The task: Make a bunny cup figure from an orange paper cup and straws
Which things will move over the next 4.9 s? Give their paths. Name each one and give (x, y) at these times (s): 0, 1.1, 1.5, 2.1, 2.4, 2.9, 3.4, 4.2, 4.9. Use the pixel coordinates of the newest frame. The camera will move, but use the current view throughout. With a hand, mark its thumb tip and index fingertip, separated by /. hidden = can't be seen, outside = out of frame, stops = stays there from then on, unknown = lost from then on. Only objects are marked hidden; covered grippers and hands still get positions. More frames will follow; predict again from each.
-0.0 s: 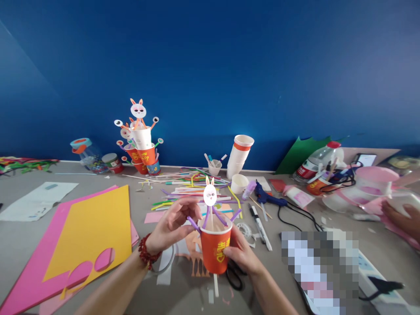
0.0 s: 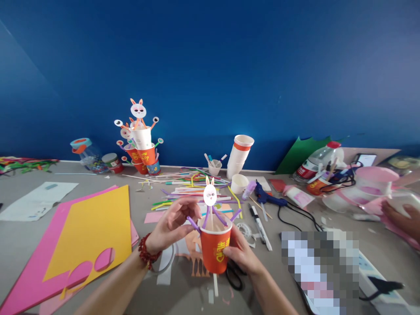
orange paper cup bunny figure with purple straw arms: (215, 245) (215, 244) (187, 227) (153, 208) (154, 210) (156, 210) (159, 214) stops
left hand: (194, 226)/(197, 202) (196, 229)/(201, 204) (167, 215)/(169, 196) (137, 202)/(136, 190) (142, 203)/(142, 192) (145, 204)/(146, 194) (149, 206)/(151, 195) stops
right hand: (224, 249)/(214, 213) (223, 249)/(213, 212) (232, 209)/(230, 205) (225, 243)/(221, 241) (232, 250)/(221, 244) (208, 248)/(205, 241) (211, 258)/(209, 245) (213, 266)/(207, 249) (210, 287)/(206, 257)

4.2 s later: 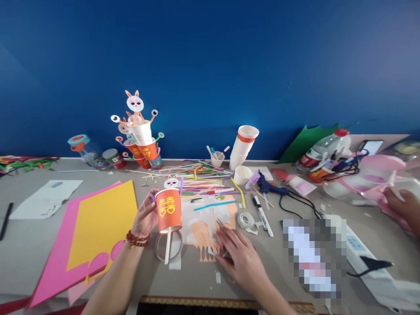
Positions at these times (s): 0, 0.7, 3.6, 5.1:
right hand: (219, 253)/(213, 238) (217, 271)/(212, 245) (273, 300)/outside (264, 216)/(262, 217)

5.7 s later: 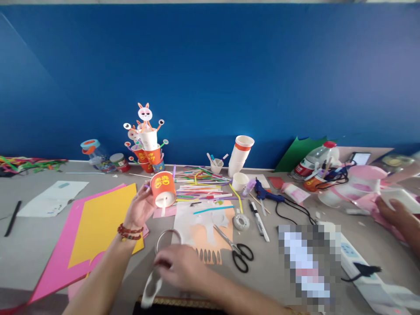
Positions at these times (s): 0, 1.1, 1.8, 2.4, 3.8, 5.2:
orange paper cup bunny figure with purple straw arms: (163, 187) (170, 197) (171, 190) (179, 206) (199, 228) (213, 216)
left hand: (151, 188)/(152, 183) (156, 191)/(156, 182) (155, 182)/(154, 171) (161, 195)/(161, 183) (181, 217)/(186, 201) (123, 180)/(121, 186)
right hand: (160, 271)/(154, 268) (232, 223)/(224, 221) (143, 304)/(141, 284) (223, 212)/(220, 213) (202, 229)/(199, 199) (206, 218)/(216, 193)

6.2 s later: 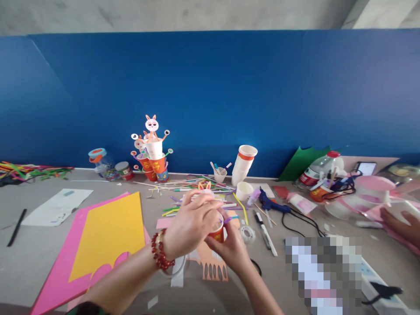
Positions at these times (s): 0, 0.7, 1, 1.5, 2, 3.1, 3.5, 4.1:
orange paper cup bunny figure with purple straw arms: (216, 230) (227, 228) (235, 225) (228, 233) (223, 236) (222, 239) (220, 240) (209, 240)
right hand: (204, 233)/(215, 206) (220, 227)/(230, 203) (230, 223)/(238, 201) (224, 231)/(231, 205) (219, 236)/(227, 208) (219, 241)/(226, 210) (217, 241)/(223, 210) (206, 241)/(209, 213)

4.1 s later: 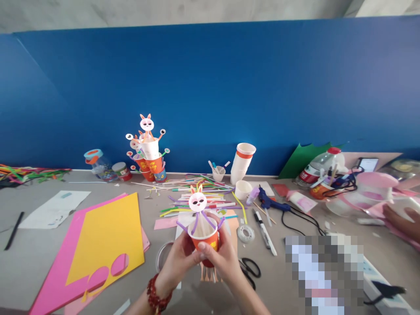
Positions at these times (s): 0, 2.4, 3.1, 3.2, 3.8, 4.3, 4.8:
orange paper cup bunny figure with purple straw arms: (205, 242) (151, 212) stops
large thin tape ring: (168, 258) hidden (170, 259) (170, 259) (161, 246) (164, 243) (164, 243)
white paper sheet with cut edge: (190, 228) (190, 228) (190, 228) (190, 228) (190, 228) (190, 228) (200, 221)
left hand: (206, 251)/(204, 223) (192, 250)/(197, 252) (173, 278)/(179, 236) (169, 281)/(179, 240) (173, 261)/(180, 236) (191, 270)/(195, 241) (203, 268)/(203, 239)

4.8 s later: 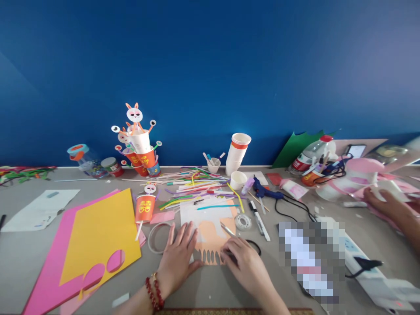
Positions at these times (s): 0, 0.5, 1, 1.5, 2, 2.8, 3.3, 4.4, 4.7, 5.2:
small clear tape roll: (243, 221) (242, 222) (239, 223) (195, 255) stops
black pen: (257, 220) (257, 220) (257, 220) (257, 220) (257, 220) (257, 220) (257, 220) (254, 212) (251, 210) (207, 243)
left hand: (201, 257)/(200, 230) (187, 251)/(195, 235) (184, 250)/(191, 232) (182, 263)/(192, 241) (190, 272)/(195, 247) (191, 272)/(195, 247) (192, 272)/(196, 247) (189, 266)/(194, 249) stops
right hand: (226, 251)/(224, 257) (241, 226)/(240, 214) (239, 226)/(238, 213) (201, 271)/(192, 243) (200, 274)/(192, 247) (200, 273)/(191, 246) (200, 273)/(191, 247) (255, 217)/(253, 214) (254, 215)/(250, 205) (208, 239)/(209, 246)

